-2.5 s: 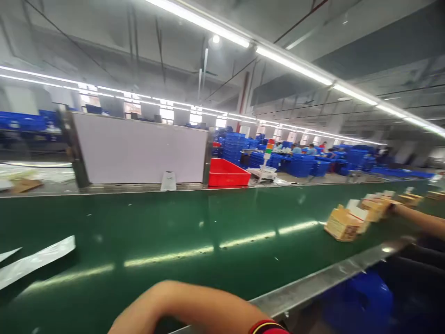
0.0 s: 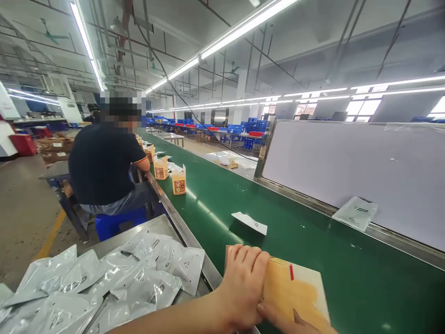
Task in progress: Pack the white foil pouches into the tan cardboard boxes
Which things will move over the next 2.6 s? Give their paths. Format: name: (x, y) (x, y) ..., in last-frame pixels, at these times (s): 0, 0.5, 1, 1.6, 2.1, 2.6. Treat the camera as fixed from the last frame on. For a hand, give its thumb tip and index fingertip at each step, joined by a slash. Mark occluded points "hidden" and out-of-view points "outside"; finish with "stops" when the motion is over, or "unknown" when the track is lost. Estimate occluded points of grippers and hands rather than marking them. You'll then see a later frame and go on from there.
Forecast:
white foil pouch: (250, 223) (250, 223) (250, 223) (261, 230) (244, 194) (288, 234)
tan cardboard box: (179, 182) (179, 182) (179, 182) (192, 189) (221, 210) (244, 237)
left hand: (266, 298)/(274, 259) outside/(281, 291) outside (193, 200)/(180, 182) (217, 227)/(217, 206) (233, 245)/(232, 220)

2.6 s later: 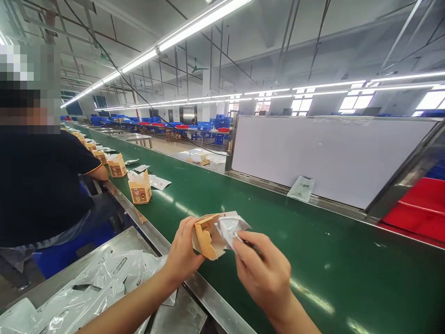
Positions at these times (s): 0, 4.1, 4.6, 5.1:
tan cardboard box: (117, 166) (117, 166) (117, 166) (210, 243)
white foil pouch: hidden (197, 216) (212, 208) (230, 199)
right hand: (242, 247)/(230, 246) (223, 301)/(224, 296) (201, 211)/(208, 208) (245, 203)/(251, 198)

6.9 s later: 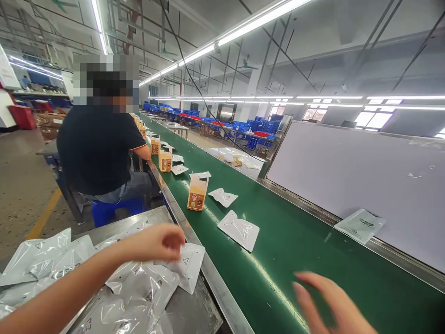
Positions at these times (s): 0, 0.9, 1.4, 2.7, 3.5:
white foil pouch: (238, 229) (266, 233) hidden hidden hidden
tan cardboard box: (197, 193) (226, 231) (251, 270) hidden hidden
white foil pouch: (223, 197) (223, 197) (223, 197) (223, 197) (271, 227)
tan cardboard box: (165, 161) (165, 161) (165, 161) (165, 161) (199, 181)
left hand: (184, 224)/(178, 216) (220, 246)/(220, 222) (229, 271)/(238, 247) (181, 210)/(176, 207) (198, 197)/(191, 180)
right hand: (273, 271)/(273, 257) (277, 247)/(281, 249) (236, 321)/(225, 266) (284, 260)/(287, 246) (273, 233)/(284, 232)

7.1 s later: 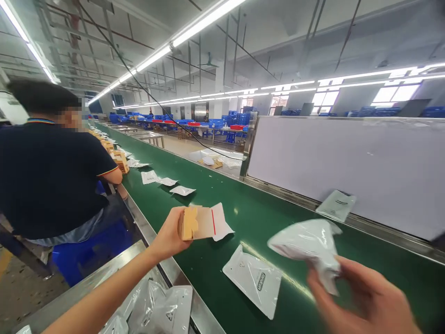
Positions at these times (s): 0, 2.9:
white foil pouch: (182, 190) (206, 218)
white foil pouch: (149, 176) (174, 192)
left hand: (193, 238)/(189, 211) (172, 189)/(169, 191)
right hand: (313, 273)/(327, 252) (212, 230)/(215, 224)

